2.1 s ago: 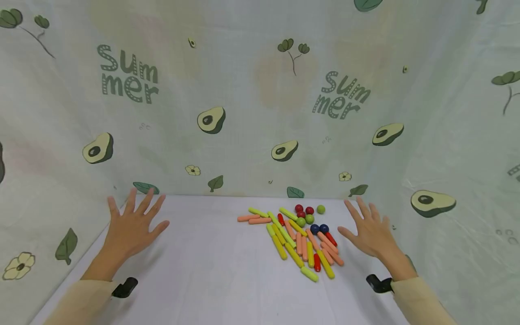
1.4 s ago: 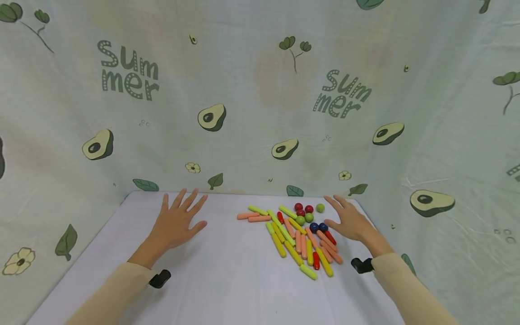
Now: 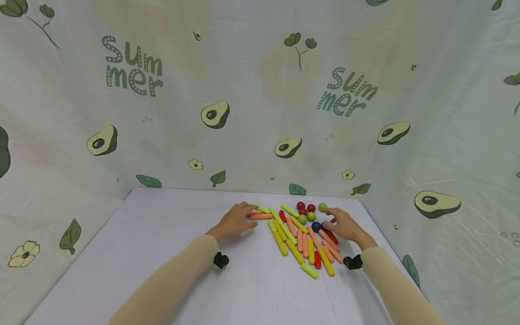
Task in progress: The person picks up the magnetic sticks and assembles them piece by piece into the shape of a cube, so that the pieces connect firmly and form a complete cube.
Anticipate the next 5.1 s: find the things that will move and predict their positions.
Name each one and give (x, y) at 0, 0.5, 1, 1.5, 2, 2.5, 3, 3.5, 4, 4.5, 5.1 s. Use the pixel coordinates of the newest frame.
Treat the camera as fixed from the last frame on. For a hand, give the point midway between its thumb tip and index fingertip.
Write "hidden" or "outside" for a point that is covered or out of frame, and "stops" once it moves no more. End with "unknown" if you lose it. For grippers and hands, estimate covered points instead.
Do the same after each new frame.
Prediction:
pink magnetic stick: (261, 217) (262, 217) (261, 219) (257, 221) (254, 224) (253, 226) (253, 227) (254, 229) (252, 233) (250, 236) (246, 245)
dark blue magnetic ball: (324, 226) (325, 225) (325, 225) (326, 224) (326, 224) (327, 224) (327, 220) (327, 223) (326, 221) (316, 222) (282, 247)
left hand: (258, 219) (263, 221) (260, 221) (255, 225) (253, 227) (253, 228) (255, 230) (255, 233) (251, 236) (249, 239) (248, 248)
right hand: (325, 220) (326, 227) (326, 228) (327, 227) (327, 228) (328, 229) (328, 224) (329, 226) (327, 225) (315, 225) (281, 251)

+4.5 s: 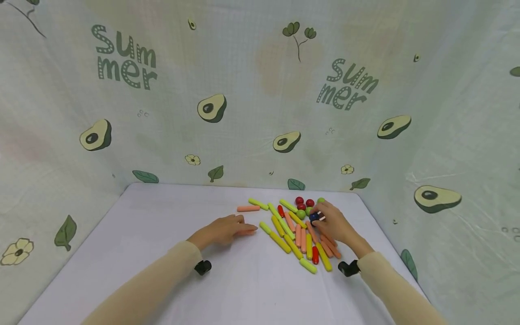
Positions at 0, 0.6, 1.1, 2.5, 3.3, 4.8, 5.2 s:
pink magnetic stick: (248, 232) (244, 241) (245, 245) (245, 247) (243, 258) stops
dark blue magnetic ball: (314, 218) (280, 243) (268, 247) (260, 243) (255, 240) (249, 239) (249, 239)
left hand: (247, 235) (246, 244) (246, 247) (245, 251) (246, 253) (249, 242) (250, 243)
right hand: (314, 221) (279, 247) (266, 250) (262, 247) (256, 242) (272, 232) (282, 235)

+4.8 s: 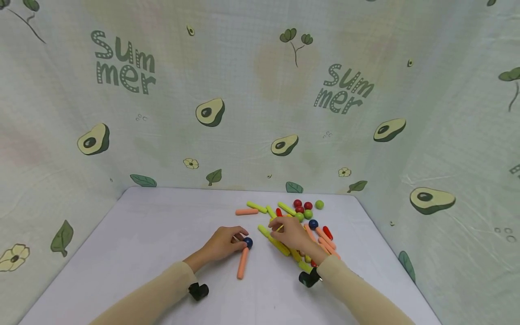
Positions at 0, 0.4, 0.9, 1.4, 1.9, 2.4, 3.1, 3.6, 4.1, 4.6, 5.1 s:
yellow magnetic stick: (280, 246) (280, 246) (280, 246) (274, 241) (274, 243) (274, 247) (262, 243) (259, 243) stops
right hand: (270, 234) (281, 238) (272, 242) (270, 243) (270, 246) (272, 251) (260, 246) stops

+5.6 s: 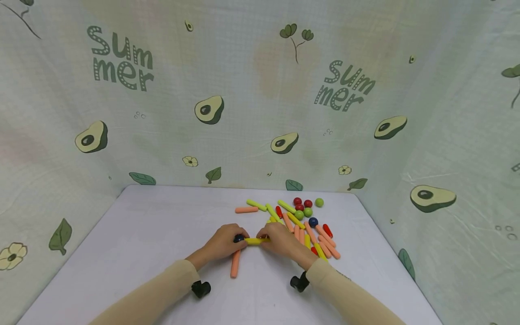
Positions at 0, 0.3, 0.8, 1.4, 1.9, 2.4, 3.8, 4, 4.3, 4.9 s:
pink magnetic stick: (236, 264) (234, 264) (234, 264) (234, 264) (234, 264) (234, 264) (230, 265) (229, 266) (229, 268) (238, 276)
dark blue magnetic ball: (239, 238) (238, 239) (237, 239) (237, 239) (237, 239) (237, 239) (233, 239) (231, 239) (228, 240) (226, 258)
yellow magnetic stick: (256, 241) (257, 242) (257, 242) (257, 242) (257, 242) (257, 242) (253, 242) (251, 242) (248, 241) (243, 243)
green magnetic ball: (299, 215) (299, 215) (299, 215) (299, 214) (300, 214) (300, 215) (270, 241) (267, 241) (264, 237) (254, 232)
left hand: (248, 245) (248, 245) (247, 246) (246, 246) (247, 246) (247, 245) (242, 246) (240, 246) (237, 248) (234, 252)
right hand: (259, 243) (278, 232) (303, 216) (299, 218) (300, 220) (301, 220) (269, 243) (267, 243) (264, 241) (256, 236)

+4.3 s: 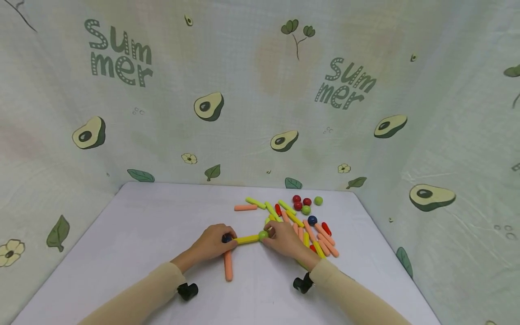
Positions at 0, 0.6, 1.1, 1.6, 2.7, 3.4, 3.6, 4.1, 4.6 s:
pink magnetic stick: (228, 266) (237, 274) (251, 274) stops
dark blue magnetic ball: (227, 238) (225, 256) (231, 262) (230, 268) (229, 273) stops
yellow magnetic stick: (247, 239) (242, 241) (241, 244) (237, 248) (232, 252) stops
green magnetic ball: (263, 236) (254, 231) (247, 228) (242, 230) (236, 233) stops
yellow magnetic stick: (291, 246) (291, 246) (291, 246) (291, 246) (291, 246) (286, 241) (283, 241) (282, 244) (273, 239)
left hand: (236, 246) (233, 251) (236, 254) (238, 234) stops
right hand: (263, 239) (255, 234) (249, 232) (245, 234) (278, 231) (282, 243) (281, 244) (279, 247) (271, 240)

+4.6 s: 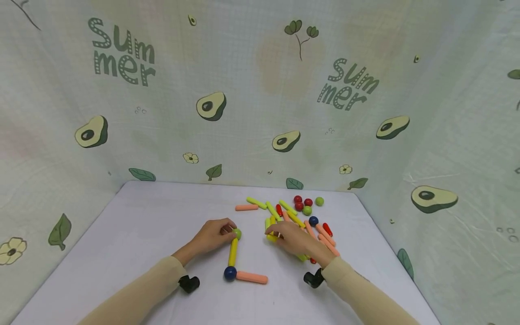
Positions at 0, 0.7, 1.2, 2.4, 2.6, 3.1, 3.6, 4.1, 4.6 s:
yellow magnetic stick: (275, 239) (269, 241) (267, 240) (250, 236) (248, 235) (246, 235) (247, 234) stops
right hand: (272, 240) (267, 245) (266, 244) (249, 239) (249, 238) (251, 238) (252, 236) (290, 215) (310, 210)

